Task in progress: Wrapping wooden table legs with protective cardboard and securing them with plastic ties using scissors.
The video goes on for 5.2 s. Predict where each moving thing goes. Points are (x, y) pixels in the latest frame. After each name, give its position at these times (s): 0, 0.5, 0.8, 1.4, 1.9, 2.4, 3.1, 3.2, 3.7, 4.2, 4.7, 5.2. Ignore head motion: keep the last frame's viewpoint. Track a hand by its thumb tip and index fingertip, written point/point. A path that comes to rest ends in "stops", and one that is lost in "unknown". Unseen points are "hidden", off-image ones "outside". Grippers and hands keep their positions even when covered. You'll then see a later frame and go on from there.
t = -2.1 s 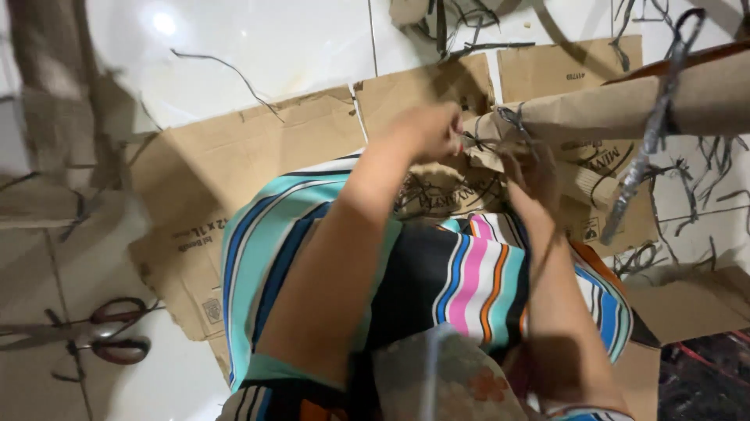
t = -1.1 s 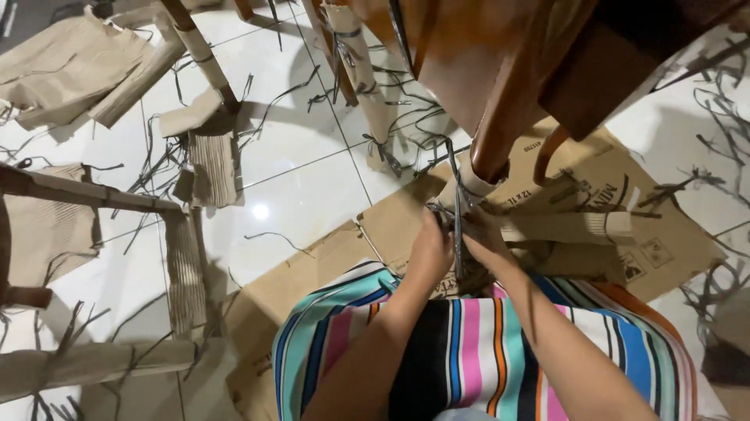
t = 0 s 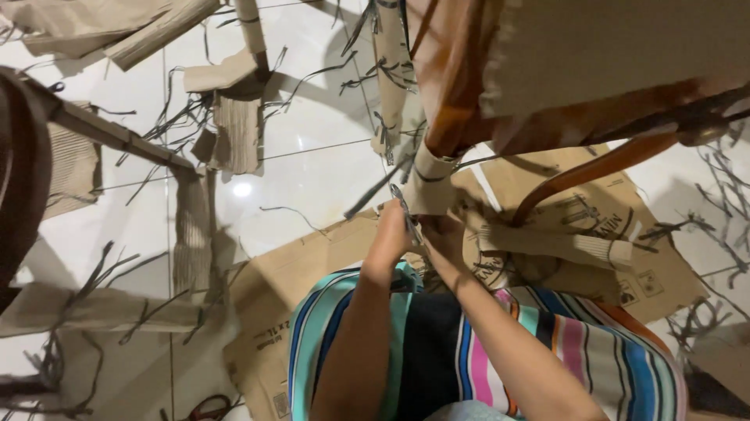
wooden table with drawer: (551, 88) (559, 93) (582, 77) (639, 103) (615, 84) (573, 86) (557, 119) stops
corrugated cardboard strip: (551, 244) (551, 244) (551, 244) (551, 244) (551, 244) (551, 244) (586, 249) (591, 237) (657, 262) (597, 223) (590, 223) (587, 230)
left hand: (419, 219)/(416, 197) (407, 217)/(405, 202) (416, 228)/(399, 220) (422, 215)/(419, 216) (393, 193)/(377, 183) (381, 181)/(383, 189) (441, 324)/(428, 321) (438, 325)/(432, 323) (437, 319)/(437, 315) (447, 352)/(441, 348) (445, 345)/(437, 344) (443, 339)/(436, 339)
right hand: (420, 216)/(421, 225) (410, 211)/(408, 210) (421, 240)/(425, 223) (538, 186)/(535, 185) (505, 206)/(512, 212) (501, 220)/(503, 230) (498, 254)/(494, 255) (513, 253)/(508, 254) (614, 266)/(621, 257) (591, 218)/(606, 207) (580, 225)/(607, 210) (542, 245)/(579, 214)

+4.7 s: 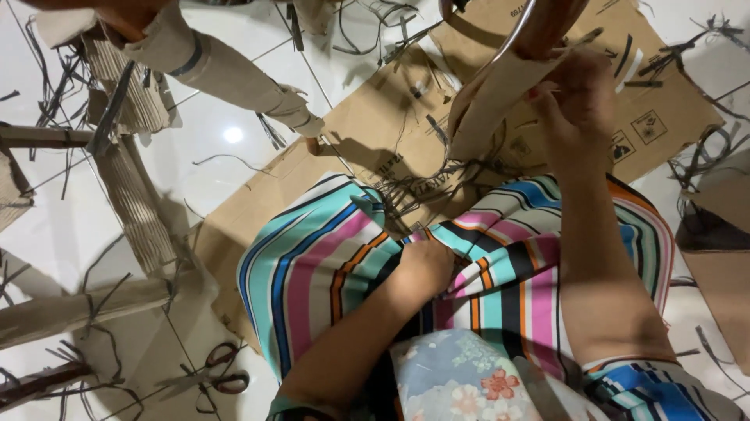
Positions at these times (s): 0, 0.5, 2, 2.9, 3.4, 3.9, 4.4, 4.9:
corrugated cardboard strip: (498, 99) (514, 107) (506, 97) (504, 119) stops
left hand: (441, 264)/(435, 264) (439, 258)/(434, 259) (459, 194)/(463, 176) (439, 175)/(451, 168) (415, 182)/(425, 190) (425, 174)/(436, 179) (435, 184)/(448, 178) (416, 234)/(411, 234)
right hand: (531, 97)/(556, 67) (497, 135)/(535, 82) (502, 135)/(510, 132) (561, 174)/(574, 190) (686, 104)/(666, 124) (558, 203)/(557, 209) (599, 166)/(605, 188) (473, 192)/(488, 193)

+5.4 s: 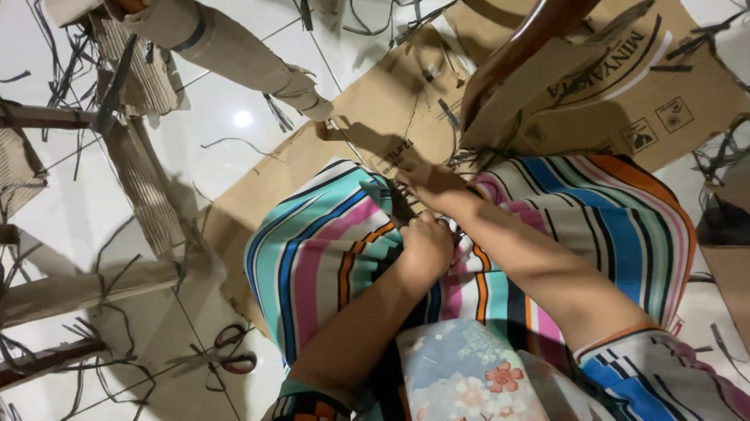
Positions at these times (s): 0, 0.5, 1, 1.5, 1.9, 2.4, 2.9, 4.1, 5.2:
cardboard box of plastic ties: (727, 234) (727, 234) (727, 234) (727, 234) (727, 234) (727, 234) (727, 234) (727, 234) (702, 247)
red plastic tie: (700, 336) (700, 336) (700, 336) (700, 336) (700, 336) (683, 279) (674, 287) (723, 349) (723, 349)
left hand: (439, 230)/(436, 230) (445, 229)/(441, 229) (473, 227)/(475, 191) (645, 306)/(680, 289) (674, 294)/(673, 283) (683, 281)/(679, 276) (680, 282)/(682, 277) (665, 273)/(664, 270) (656, 281)/(668, 275)
right hand: (407, 186)/(395, 177) (445, 151)/(442, 142) (563, 190)/(561, 181) (695, 284)/(702, 269) (623, 309)/(615, 305) (638, 278)/(644, 272) (650, 303)/(663, 305) (613, 306)/(609, 311) (647, 300)/(670, 292)

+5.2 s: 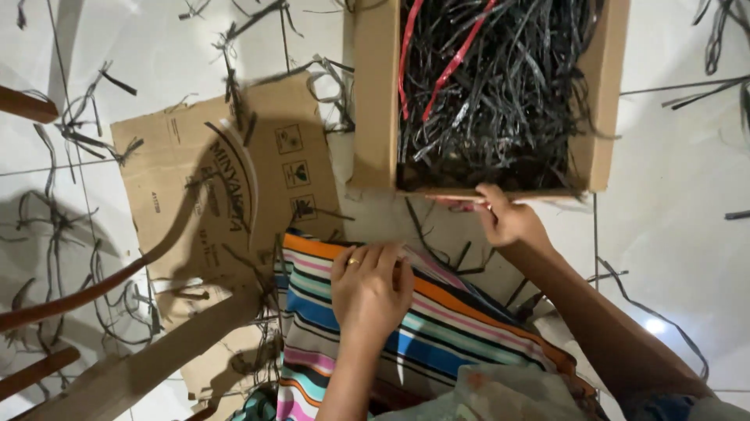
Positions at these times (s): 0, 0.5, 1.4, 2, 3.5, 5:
corrugated cardboard strip: (141, 363) (141, 363) (141, 363) (141, 363) (141, 363) (93, 335)
cardboard box of plastic ties: (490, 94) (479, 108) stops
bunch of black plastic ties: hidden hidden (514, 138) (527, 130) (233, 309) (230, 319)
left hand: (402, 261)/(401, 248) (482, 279)/(483, 269) (437, 224)/(459, 234) (443, 226)/(444, 208) (184, 367)/(181, 355) (139, 323)/(131, 326)
right hand: (479, 209)/(481, 186) (466, 243)/(459, 218) (496, 170)/(503, 175) (517, 166)/(516, 156) (269, 395)/(219, 361) (127, 334)/(146, 328)

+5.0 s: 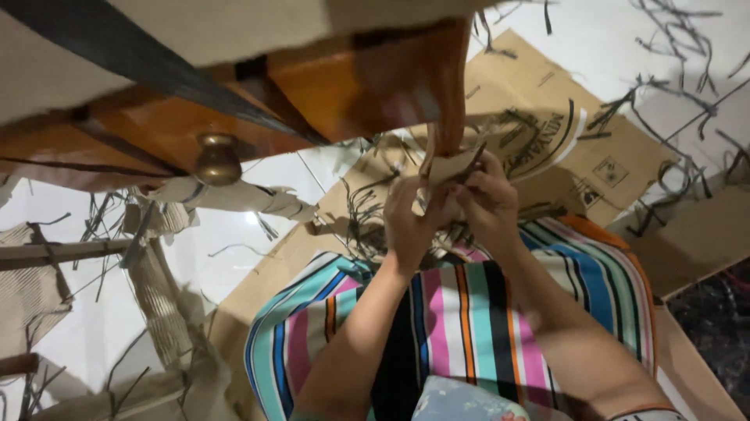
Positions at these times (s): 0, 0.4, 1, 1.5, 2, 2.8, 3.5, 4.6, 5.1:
corrugated cardboard strip: (455, 170) (440, 154) (426, 160) (344, 217) (297, 242) (248, 283) (252, 279) (244, 270) (180, 303)
black plastic tie: hidden hidden hidden hidden hidden (290, 227) (220, 241) (216, 281) (289, 255)
left hand: (444, 186)/(434, 181) (430, 167)/(420, 168) (423, 165)/(424, 145) (340, 218)/(348, 189) (307, 233)/(317, 207) (258, 283)/(228, 269) (234, 250)/(240, 225) (234, 275)/(248, 282) (239, 287)/(244, 288)
right hand: (451, 188)/(460, 197) (446, 161)/(459, 177) (432, 159)/(435, 176) (334, 231)/(350, 246) (299, 256)/(306, 287) (304, 231)/(315, 239) (256, 239)/(265, 259) (271, 266)/(311, 236) (305, 248)/(333, 239)

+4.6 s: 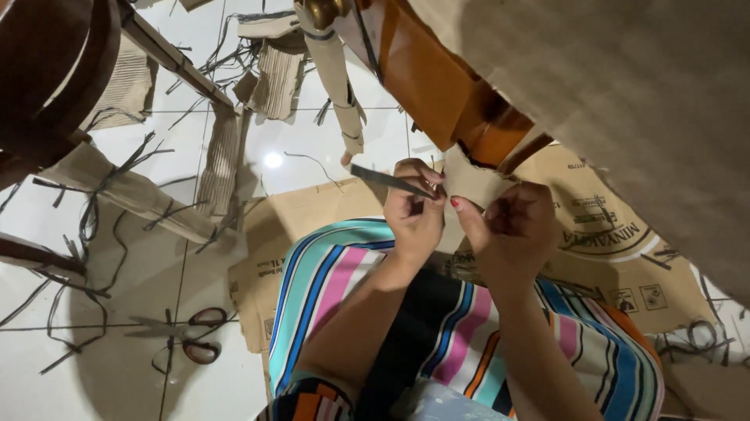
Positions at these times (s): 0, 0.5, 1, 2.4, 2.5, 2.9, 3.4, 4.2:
corrugated cardboard strip: (471, 189) (479, 184) (487, 182) (485, 200) stops
black plastic tie: (404, 184) (504, 201) (538, 207) (470, 203) (476, 200) (466, 207) (464, 218) (473, 197)
left hand: (444, 188)/(437, 201) (481, 200)/(485, 204) (496, 198)/(498, 200) (460, 214)/(462, 213) (473, 212)/(479, 213) (460, 210)/(462, 212) (409, 213)/(425, 216) (417, 171)/(432, 189)
right hand: (454, 200)/(503, 197) (487, 203)/(524, 210) (500, 240)/(491, 242) (491, 211)/(481, 211) (488, 210)/(477, 213) (483, 216)/(479, 211) (489, 241)/(497, 250) (504, 199)/(521, 212)

